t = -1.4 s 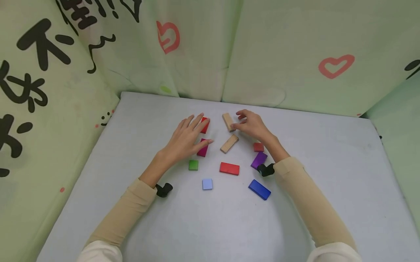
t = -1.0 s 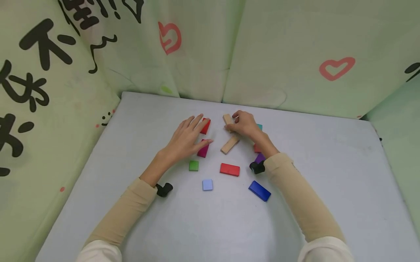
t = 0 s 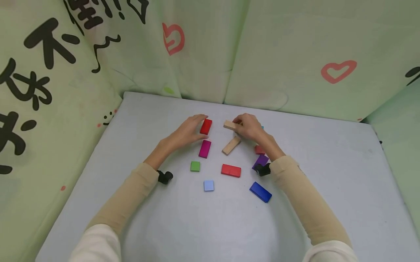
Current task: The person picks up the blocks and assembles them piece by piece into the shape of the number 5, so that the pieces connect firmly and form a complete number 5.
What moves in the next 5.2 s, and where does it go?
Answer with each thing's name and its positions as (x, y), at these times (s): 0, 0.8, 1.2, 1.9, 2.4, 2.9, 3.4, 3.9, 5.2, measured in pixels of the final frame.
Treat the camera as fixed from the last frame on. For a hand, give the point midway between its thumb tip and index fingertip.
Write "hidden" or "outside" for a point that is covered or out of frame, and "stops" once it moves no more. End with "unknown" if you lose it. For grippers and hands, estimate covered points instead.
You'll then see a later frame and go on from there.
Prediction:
red rectangular block: (206, 127) (207, 127) (207, 127) (210, 127) (217, 128) (222, 129) stops
left hand: (213, 127) (214, 127) (213, 127) (216, 127) (223, 128) (228, 129) (229, 129) (229, 130) (231, 133)

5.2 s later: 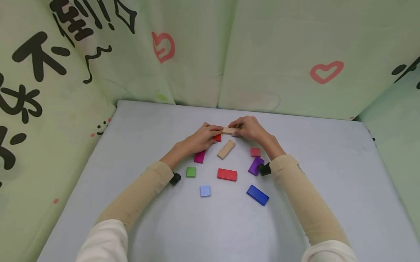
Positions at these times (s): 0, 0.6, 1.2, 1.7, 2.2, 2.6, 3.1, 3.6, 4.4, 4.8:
teal square block: hidden hidden (254, 130) (254, 132) (254, 132) (253, 132) (249, 132) (246, 132) stops
right hand: (236, 130) (237, 129) (249, 128) (257, 131) (258, 132) (258, 132) (253, 131) (250, 131) stops

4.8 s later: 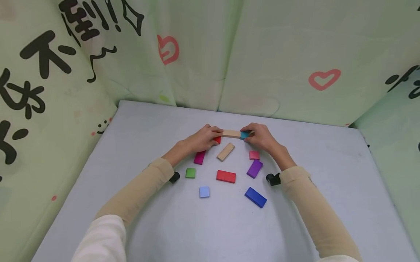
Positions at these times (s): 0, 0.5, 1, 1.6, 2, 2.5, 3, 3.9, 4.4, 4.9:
magenta rectangular block: (199, 157) (199, 157) (199, 157) (199, 157) (200, 156) (200, 156) (206, 155) (214, 154) stops
plain wooden block: (226, 152) (226, 152) (226, 152) (226, 152) (225, 152) (226, 153) (231, 154) (235, 156) stops
left hand: (226, 139) (226, 139) (220, 142) (211, 150) (208, 155) (208, 155) (213, 154) (221, 154) stops
right hand: (248, 135) (247, 134) (246, 134) (239, 145) (231, 151) (230, 153) (237, 153) (240, 155) stops

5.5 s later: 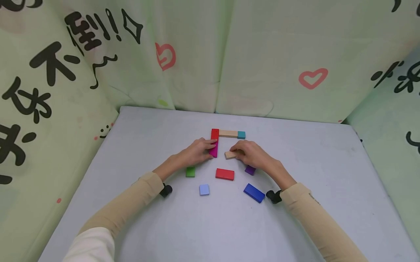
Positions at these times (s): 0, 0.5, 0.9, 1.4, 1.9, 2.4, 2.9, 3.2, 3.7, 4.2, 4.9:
right hand: (238, 153) (234, 152) (231, 152) (230, 153) (229, 152) (234, 149) (248, 147) (251, 149) (251, 151) (250, 151) (246, 151)

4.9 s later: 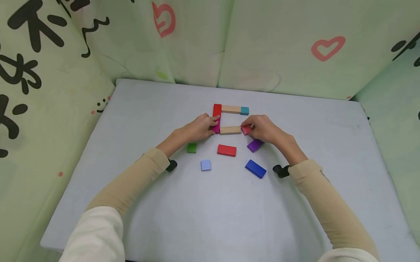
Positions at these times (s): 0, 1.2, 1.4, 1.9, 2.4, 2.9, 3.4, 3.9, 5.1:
right hand: (250, 130) (247, 131) (247, 131) (249, 130) (258, 132) (264, 138) (262, 142) stops

